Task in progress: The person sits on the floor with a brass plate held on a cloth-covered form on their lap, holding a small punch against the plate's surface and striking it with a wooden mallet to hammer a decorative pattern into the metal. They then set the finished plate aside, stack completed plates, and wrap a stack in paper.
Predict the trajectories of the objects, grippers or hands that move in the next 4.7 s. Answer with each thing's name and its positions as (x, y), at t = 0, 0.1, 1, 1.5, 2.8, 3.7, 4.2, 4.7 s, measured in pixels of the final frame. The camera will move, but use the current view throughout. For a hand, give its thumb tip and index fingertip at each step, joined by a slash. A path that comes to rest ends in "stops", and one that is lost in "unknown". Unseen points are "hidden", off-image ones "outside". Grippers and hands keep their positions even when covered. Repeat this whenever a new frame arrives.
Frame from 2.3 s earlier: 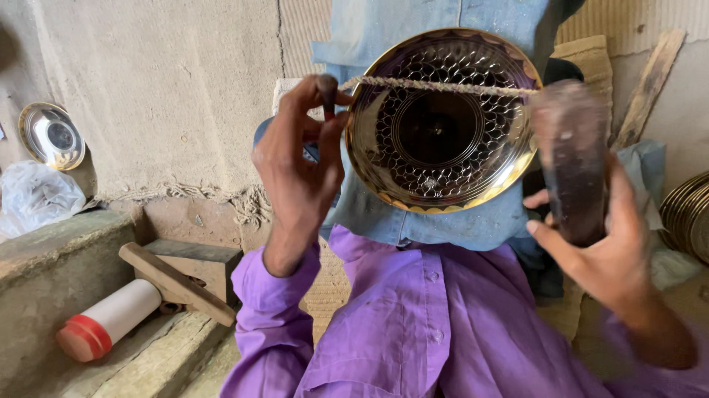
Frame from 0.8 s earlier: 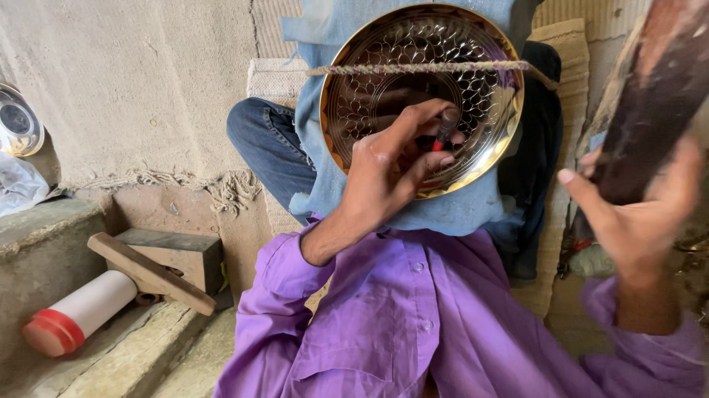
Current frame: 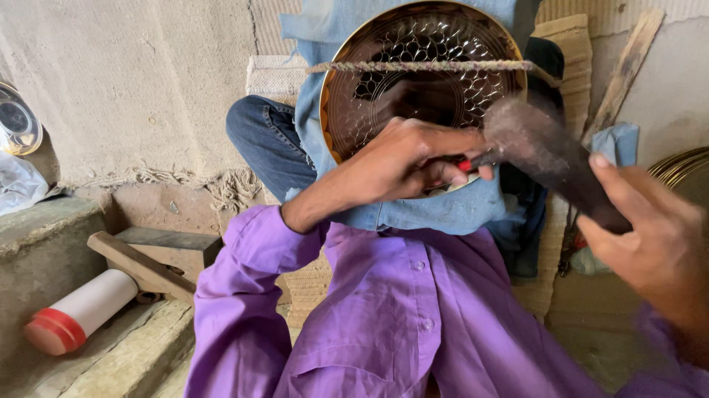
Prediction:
small metal punch: (485, 159) (490, 165) (480, 158) (426, 126) (482, 171) (425, 126) (430, 129) (473, 184)
dark wooden mallet: (554, 160) (597, 170) (550, 161) (544, 75) (574, 188) (522, 115) (554, 90) (532, 194)
left hand: (458, 174)/(493, 142) (446, 177)/(503, 146) (458, 175)/(497, 135) (431, 154)/(422, 109) (433, 175)/(497, 156) (423, 153)/(427, 107) (428, 154)/(428, 117) (420, 187)/(489, 172)
right hand: (584, 218)/(623, 151) (566, 219)/(614, 170) (570, 197)/(614, 139) (589, 136)/(573, 50) (546, 231)/(620, 199) (573, 163)/(560, 80) (574, 159)/(575, 68) (536, 225)/(588, 186)

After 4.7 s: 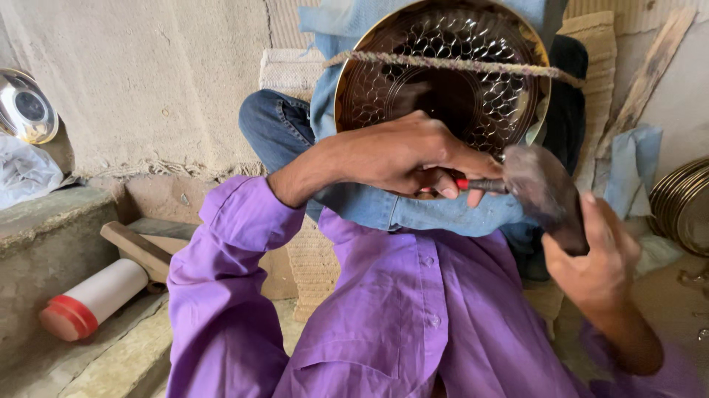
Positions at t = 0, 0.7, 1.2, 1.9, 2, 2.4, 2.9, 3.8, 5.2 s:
small metal punch: (489, 186) (489, 198) (485, 167) (397, 130) (394, 131) (384, 135) (464, 130) (476, 199) (457, 141)
dark wooden mallet: (547, 197) (641, 250) (558, 177) (522, 69) (505, 108) (510, 104) (612, 163) (577, 241) (538, 148)
left hand: (433, 186)/(506, 174) (442, 197)/(511, 200) (447, 183)/(496, 153) (413, 152)/(394, 118) (411, 153)/(386, 126) (416, 152)/(382, 135) (449, 162)/(475, 106) (443, 203)/(501, 196) (428, 161)/(465, 115)
right hand: (550, 229)/(607, 190) (564, 236)/(633, 236) (561, 217)/(603, 180) (582, 124)/(543, 51) (591, 118)/(519, 54) (622, 112)/(528, 66) (543, 234)/(583, 183) (531, 236)/(572, 235) (569, 199)/(606, 137)

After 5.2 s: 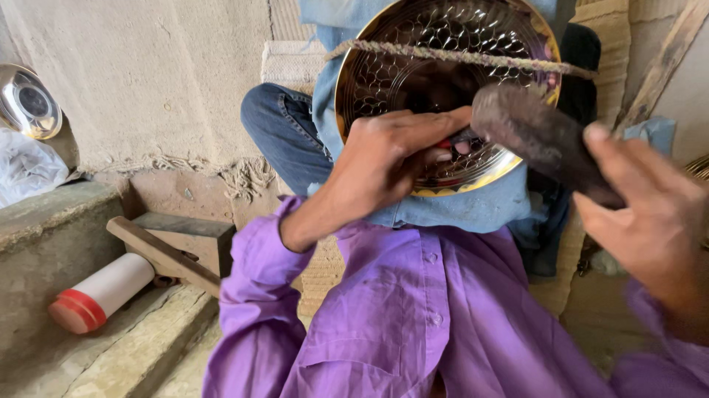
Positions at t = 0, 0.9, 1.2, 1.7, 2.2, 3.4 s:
small metal punch: (463, 135) (468, 126) (438, 116) (387, 118) (377, 117) (466, 129)
dark wooden mallet: (546, 142) (671, 146) (537, 107) (513, 70) (576, 28) (590, 111)
left hand: (433, 155)/(472, 108) (440, 149)/(477, 101) (418, 139)/(444, 83) (406, 133)/(381, 105) (410, 129)/(376, 106) (436, 157)/(467, 108)
right hand: (578, 194)/(618, 129) (610, 166)/(631, 151) (597, 147)/(604, 68) (596, 94)/(534, 23) (600, 94)/(520, 19) (577, 177)/(623, 91)

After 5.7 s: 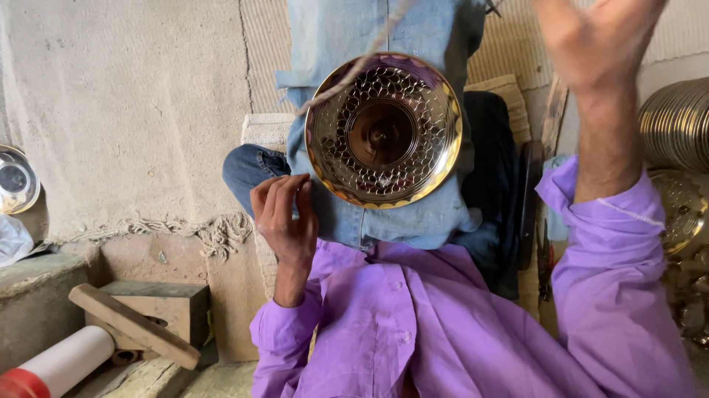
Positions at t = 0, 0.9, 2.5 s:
patterned brass plate: (383, 130) (406, 35) hidden
braided rope: (363, 61) (319, 73) (319, 73)
left hand: (304, 183)/(303, 176) (324, 182)/(322, 166) (329, 270)/(331, 244)
right hand: outside (507, 83)/(525, 68) (513, 161)/(514, 143)

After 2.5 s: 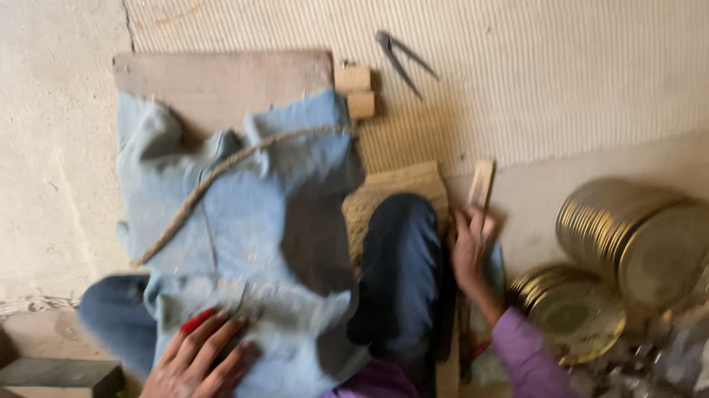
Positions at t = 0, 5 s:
left hand: (241, 359)/(242, 334) (378, 56)/(297, 3)
right hand: (455, 222)/(456, 204) outside

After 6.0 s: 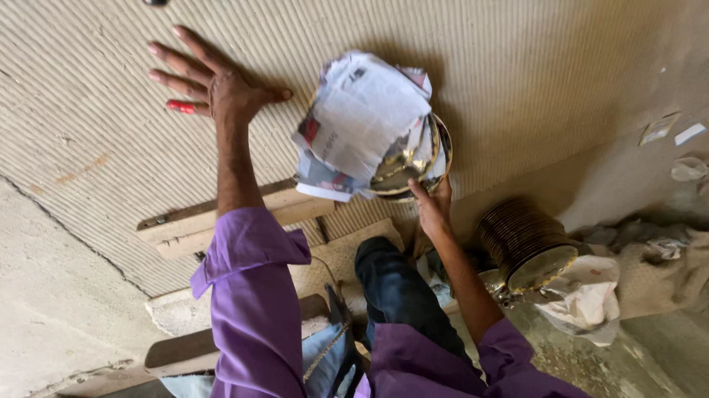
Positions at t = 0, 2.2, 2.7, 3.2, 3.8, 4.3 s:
stack of brass plates with paper between: (393, 149) (365, 128) stops
single brass plate: hidden hidden hidden hidden (461, 142) (391, 194)
left hand: (294, 80)/(145, 0) (320, 111)/(206, 58) (320, 111)/(208, 58) (316, 104)/(197, 44) (305, 86)/(172, 23) (303, 76)/(154, 1)

